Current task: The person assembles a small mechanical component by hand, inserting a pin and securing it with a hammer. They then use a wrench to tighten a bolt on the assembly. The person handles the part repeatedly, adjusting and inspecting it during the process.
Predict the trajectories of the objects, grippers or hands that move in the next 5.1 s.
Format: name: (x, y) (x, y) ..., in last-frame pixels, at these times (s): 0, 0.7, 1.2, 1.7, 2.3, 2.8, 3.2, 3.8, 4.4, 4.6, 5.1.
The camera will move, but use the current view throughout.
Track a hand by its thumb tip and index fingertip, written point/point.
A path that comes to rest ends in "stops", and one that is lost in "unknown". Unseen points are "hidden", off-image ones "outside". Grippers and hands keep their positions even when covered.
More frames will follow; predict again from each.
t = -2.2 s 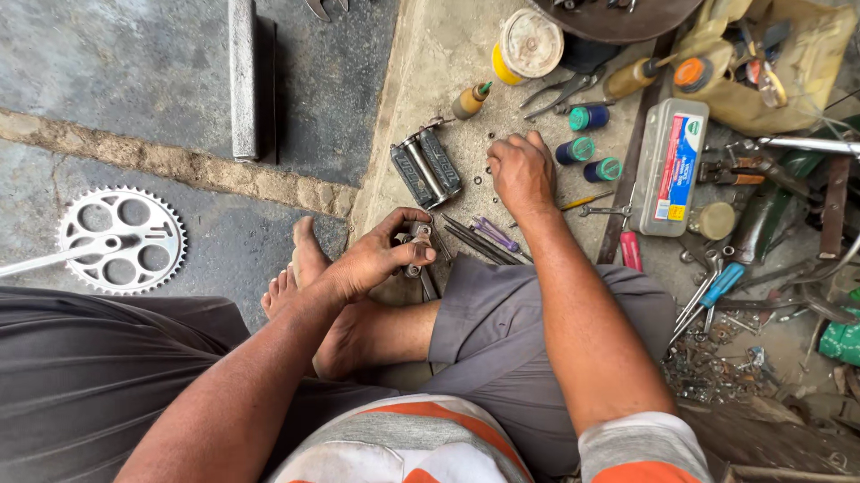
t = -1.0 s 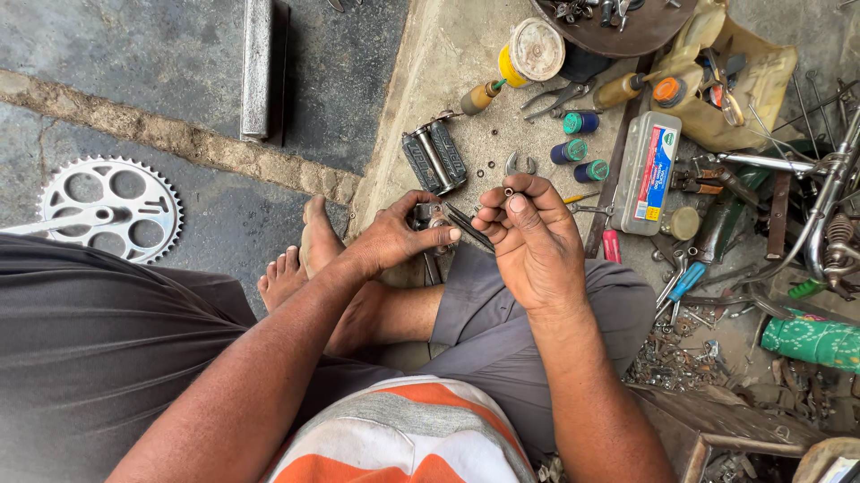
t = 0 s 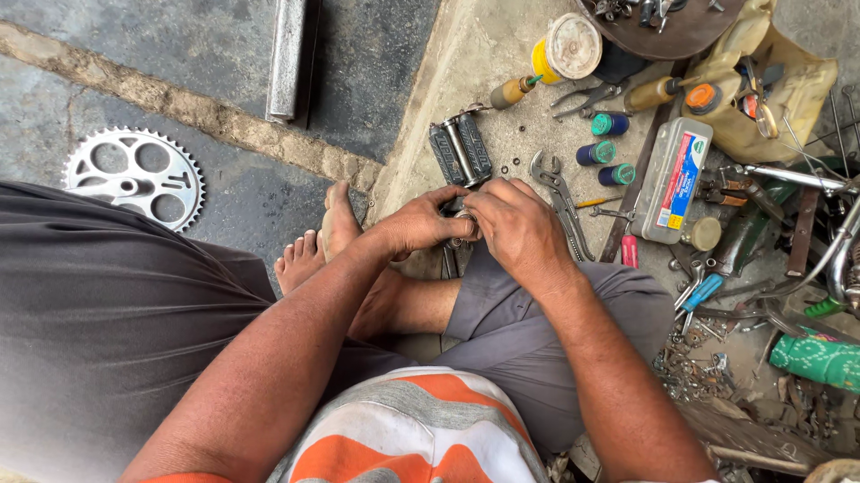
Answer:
left hand: (474, 233)/(475, 198) (478, 238)/(475, 200) (477, 239)/(470, 201) (480, 237)/(469, 201) (476, 238)/(467, 201) (478, 237)/(468, 200) (487, 244)/(467, 192) (481, 238)/(471, 200) stops
right hand: (476, 210)/(471, 198) (483, 212)/(476, 199) (470, 208)/(484, 202) (477, 205)/(478, 198) (471, 211)/(472, 202) (471, 211)/(481, 205) (462, 199)/(478, 200) (490, 198)/(490, 190) (477, 207)/(476, 196) stops

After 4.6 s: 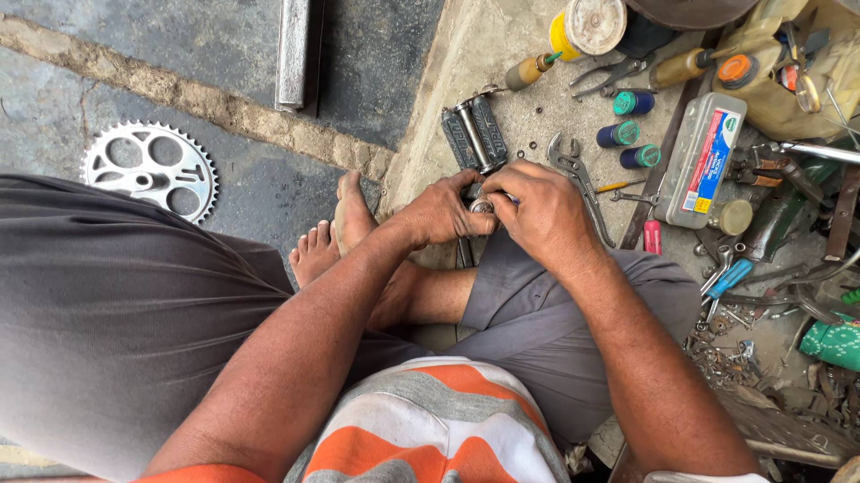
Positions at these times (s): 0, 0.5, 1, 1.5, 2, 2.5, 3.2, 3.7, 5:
small metal nut: hidden hidden hidden hidden (552, 176) (552, 176) (514, 178) hidden (489, 190)
right hand: (491, 198)/(491, 188) (489, 198)/(492, 190) (491, 193)/(502, 189) (484, 189)/(499, 187) (485, 189)/(504, 182) (566, 179)/(565, 175) (525, 183)/(527, 173) (504, 203)/(501, 196) (507, 180)/(519, 191)

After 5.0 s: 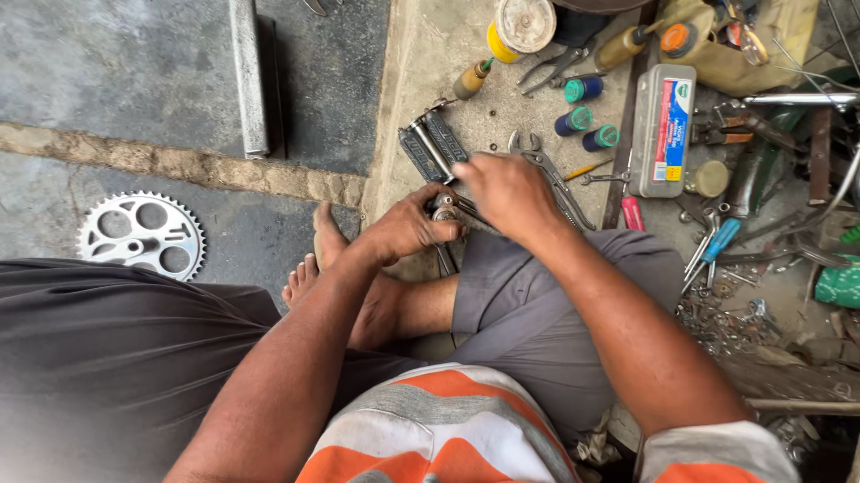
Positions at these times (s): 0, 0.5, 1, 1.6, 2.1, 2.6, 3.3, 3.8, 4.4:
small silver open-ended wrench: hidden hidden hidden (499, 173) (452, 163) (478, 183) (491, 184) (500, 185) (481, 179)
right hand: (461, 186)/(475, 194) (460, 222)/(461, 206) (458, 218)/(465, 205) (492, 177)/(495, 168) (452, 160)/(435, 136) (481, 181)/(490, 170) (393, 191)/(393, 178) (504, 167)/(499, 154) (484, 160)/(481, 152)

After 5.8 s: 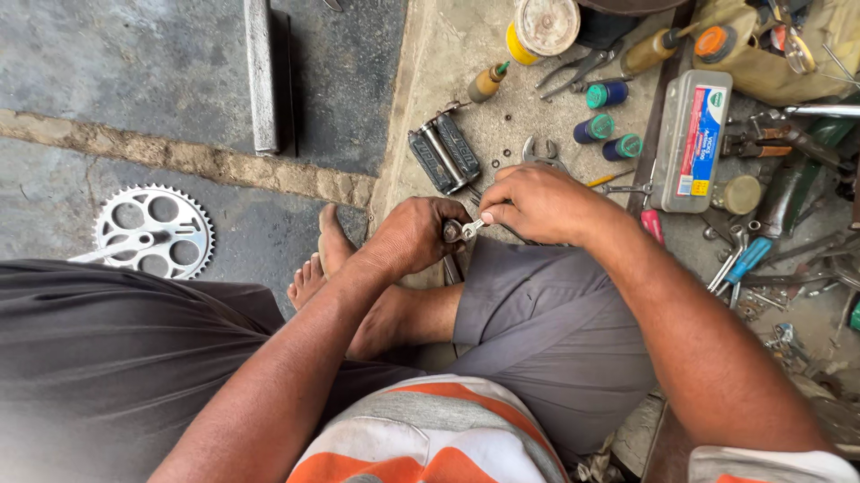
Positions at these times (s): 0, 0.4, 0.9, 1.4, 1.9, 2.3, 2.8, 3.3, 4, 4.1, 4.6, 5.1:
small silver open-ended wrench: (484, 221) (480, 220) (459, 263) (493, 235) (482, 241) (466, 265) (493, 231) (486, 227) (474, 259) (473, 263) (483, 258) (475, 214)
small metal nut: (468, 231) (467, 232) (467, 229) (469, 232) (469, 229) (470, 230) (474, 229) (469, 228) (469, 229) (469, 229) (470, 228) (461, 212)
right hand: (487, 218)/(488, 216) (484, 215)/(485, 212) (460, 253)/(445, 269) (491, 226)/(490, 224) (482, 239)/(481, 257) (467, 254)/(456, 270) (494, 234)/(495, 241) (487, 222)/(493, 224) (473, 241)/(463, 261) (473, 241)/(460, 260) (477, 239)/(471, 258) (476, 215)/(480, 224)

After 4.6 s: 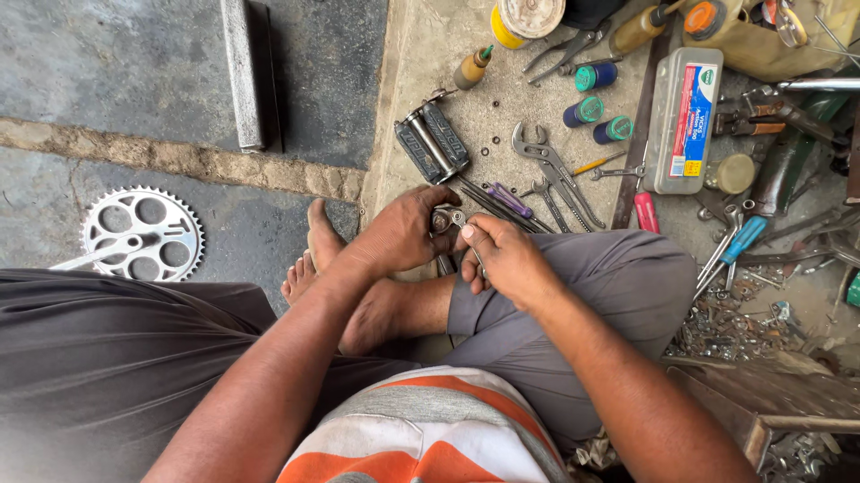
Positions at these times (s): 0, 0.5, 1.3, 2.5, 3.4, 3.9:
black bicycle pedal with metal end plate: (441, 224) (439, 219) (439, 216) (440, 251) (435, 223) (435, 223)
small silver open-ended wrench: (473, 247) (463, 203) (444, 169) (419, 214) hidden hidden
small metal nut: (458, 217) (448, 202) (443, 200) hidden hidden hidden
left hand: (452, 242)/(451, 198) (456, 245)/(461, 202) (448, 243)/(456, 198) (453, 248)/(443, 202) (380, 141)/(386, 148) (221, 24)/(216, 23)
right hand: (465, 228)/(460, 248) (464, 204)/(469, 213) (455, 168)/(459, 151) (439, 212)/(437, 199) (440, 162)/(442, 139) (346, 18)/(357, 11)

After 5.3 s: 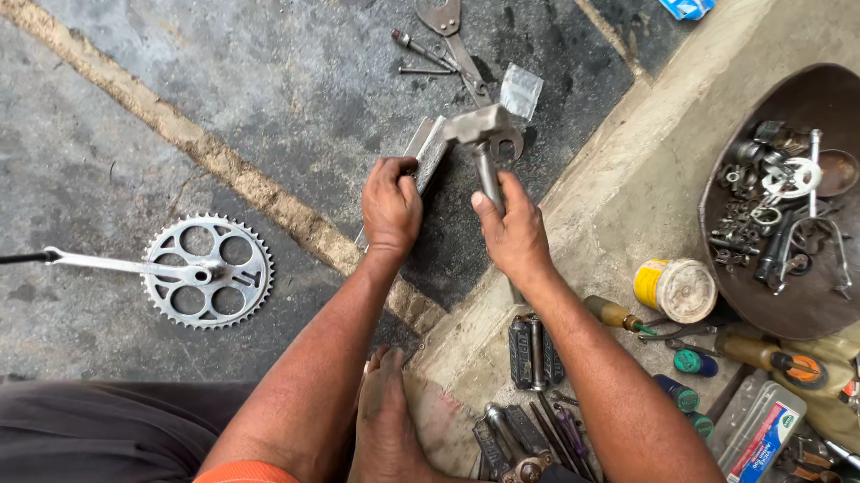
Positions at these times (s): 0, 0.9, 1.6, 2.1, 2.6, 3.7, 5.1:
steel hammer with metal handle: (489, 174) (463, 199) (445, 200) (438, 202) (473, 227) (469, 237) (469, 237)
small metal nut: hidden hidden (398, 174) (401, 168) hidden (595, 343) hidden
left hand: (400, 177)/(412, 168) (416, 183)/(409, 178) (385, 163)/(403, 148) (390, 168)/(407, 155) (409, 182)/(412, 171) (395, 180)/(403, 163) outside/(546, 448)
right hand: (476, 197)/(488, 176) (459, 225)/(471, 212) (445, 224)/(459, 216) (434, 228)/(451, 219) (468, 213)/(468, 217) (591, 348)/(610, 339) outside

